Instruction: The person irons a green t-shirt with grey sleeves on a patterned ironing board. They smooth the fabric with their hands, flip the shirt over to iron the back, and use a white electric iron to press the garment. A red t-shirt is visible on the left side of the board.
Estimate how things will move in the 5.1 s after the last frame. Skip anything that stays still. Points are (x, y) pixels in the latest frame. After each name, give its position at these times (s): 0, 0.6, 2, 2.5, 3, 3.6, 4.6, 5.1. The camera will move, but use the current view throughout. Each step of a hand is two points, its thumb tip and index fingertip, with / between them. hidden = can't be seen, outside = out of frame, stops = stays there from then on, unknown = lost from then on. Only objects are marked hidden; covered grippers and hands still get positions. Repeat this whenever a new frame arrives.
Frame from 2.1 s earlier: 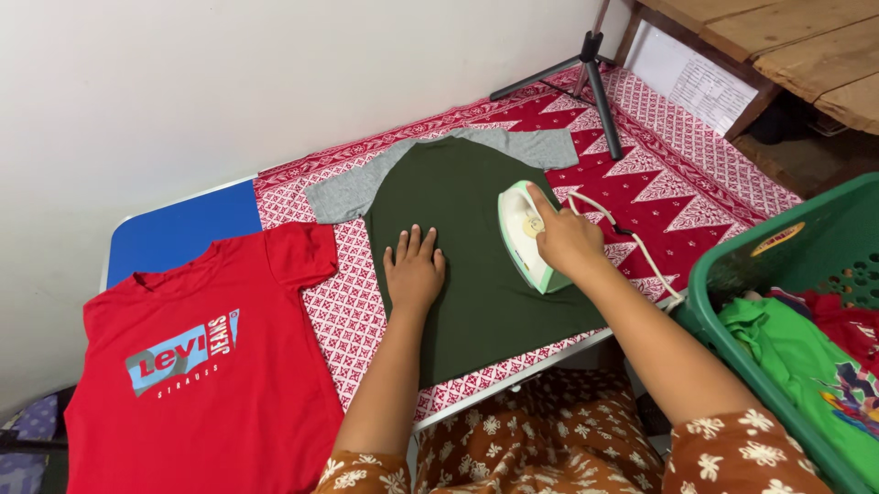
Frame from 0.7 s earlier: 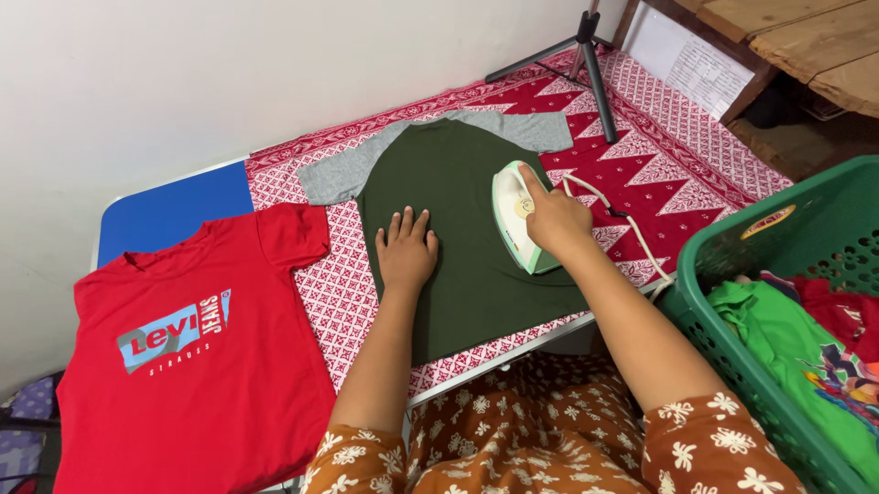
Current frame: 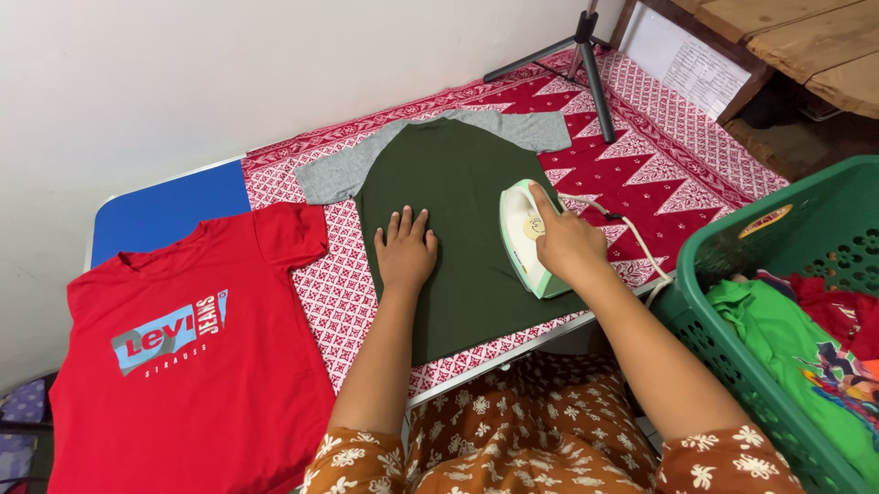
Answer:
white and mint-green electric iron: (534, 237) (522, 207) (522, 206) (524, 212) (539, 242) (538, 231) (546, 243) (543, 243)
right hand: (546, 239)/(536, 183) (530, 205)/(523, 153) (529, 205)/(520, 153) (533, 213)/(523, 159) (550, 241)/(538, 186) (553, 228)/(538, 176) (557, 240)/(547, 189) (557, 240)/(544, 188)

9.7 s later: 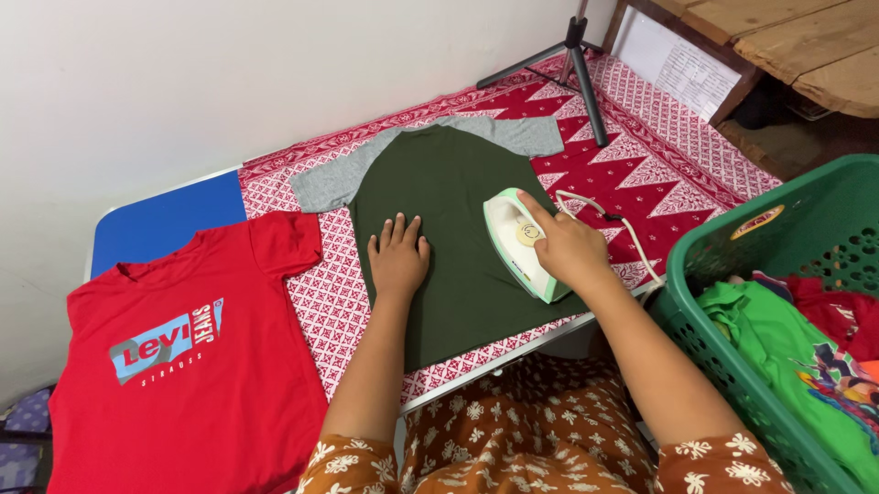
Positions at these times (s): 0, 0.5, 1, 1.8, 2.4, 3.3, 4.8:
white and mint-green electric iron: (527, 244) (535, 238) (489, 253) (465, 257) (441, 230) (441, 264) (429, 255)
left hand: (421, 240)/(414, 218) (421, 241)/(415, 219) (422, 242)/(417, 221) (361, 258)/(350, 239) (362, 264)/(352, 246) stops
right hand: (547, 242)/(523, 192) (545, 235)/(535, 185) (502, 250)/(487, 199) (475, 254)/(458, 206) (448, 229)/(434, 179) (455, 264)/(433, 211) (440, 256)/(420, 203)

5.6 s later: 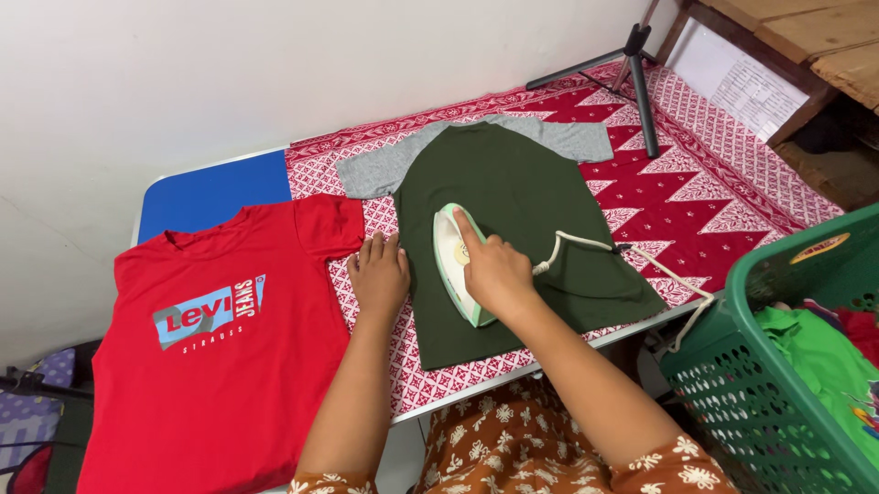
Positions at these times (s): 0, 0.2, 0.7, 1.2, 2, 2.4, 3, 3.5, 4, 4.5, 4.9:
white and mint-green electric iron: (466, 263) (465, 263) (455, 234) (458, 260) (445, 232) (446, 266) (437, 238) (435, 259) (436, 275) (430, 246) (431, 257)
left hand: (401, 252)/(392, 234) (400, 252)/(392, 235) (387, 246)/(379, 227) (379, 251)/(363, 230) stops
right hand: (475, 266)/(460, 209) (474, 266)/(459, 210) (460, 234)/(449, 180) (466, 263)/(454, 206) (454, 232)/(440, 179) (456, 268)/(440, 211) (443, 237)/(432, 183) (445, 260)/(430, 205) (446, 274)/(430, 220) (434, 246)/(424, 191) (436, 260)/(425, 201)

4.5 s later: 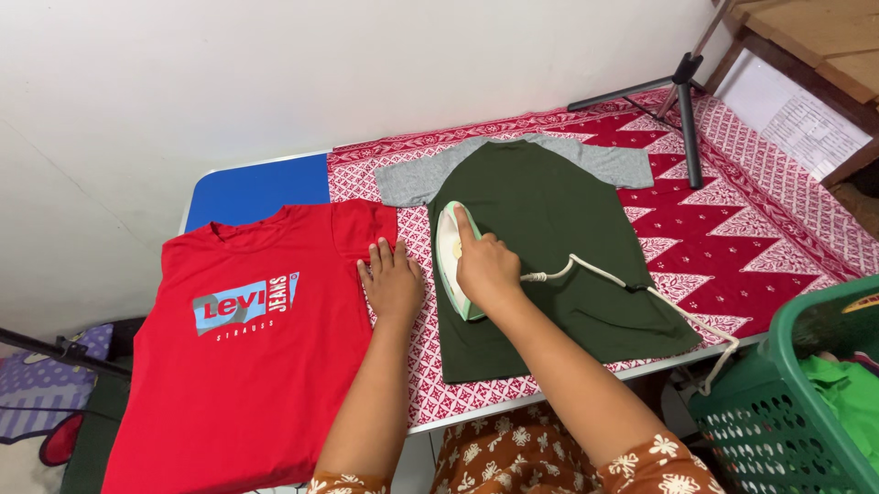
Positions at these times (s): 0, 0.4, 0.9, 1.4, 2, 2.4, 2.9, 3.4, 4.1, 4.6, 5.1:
white and mint-green electric iron: (463, 259) (462, 270) (463, 278) (464, 280) (491, 253) (472, 268) (464, 285) (466, 296) (461, 272) (459, 265) (460, 278)
right hand: (467, 259)/(462, 205) (467, 274)/(462, 215) (470, 279)/(457, 225) (472, 279)/(459, 226) (496, 252)/(492, 199) (478, 267)/(468, 213) (470, 286)/(460, 229) (471, 298)/(464, 240) (463, 272)/(458, 216) (462, 265)/(458, 210) (464, 282)/(459, 223)

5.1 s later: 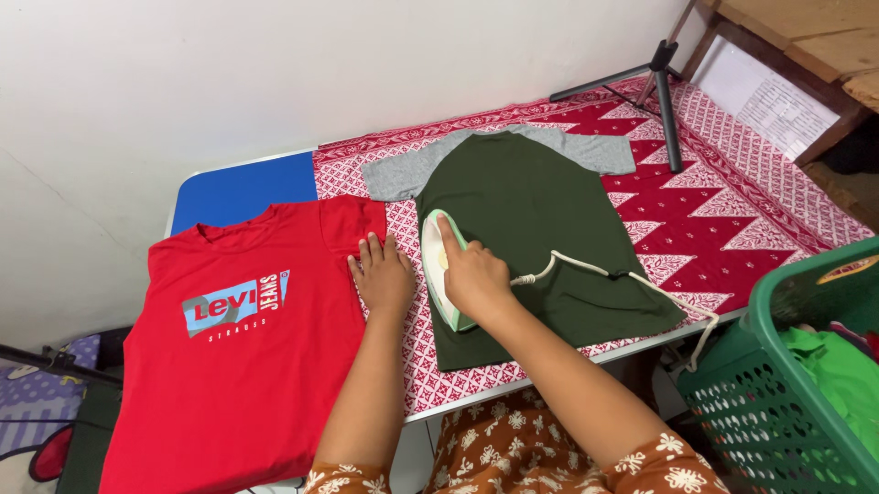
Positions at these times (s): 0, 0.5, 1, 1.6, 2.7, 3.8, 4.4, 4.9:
white and mint-green electric iron: (449, 269) (455, 288) (452, 277) (448, 258) (461, 292) (587, 279) (627, 274) (598, 271)
left hand: (400, 254)/(387, 235) (400, 254)/(388, 235) (401, 253)/(388, 235) (400, 252)/(387, 234) (427, 294)/(415, 270) stops
right hand: (453, 273)/(445, 215) (459, 291)/(451, 231) (454, 281)/(448, 222) (452, 261)/(445, 204) (465, 293)/(459, 235) (599, 280)/(601, 224) (640, 271)/(639, 217) (614, 269)/(602, 216)

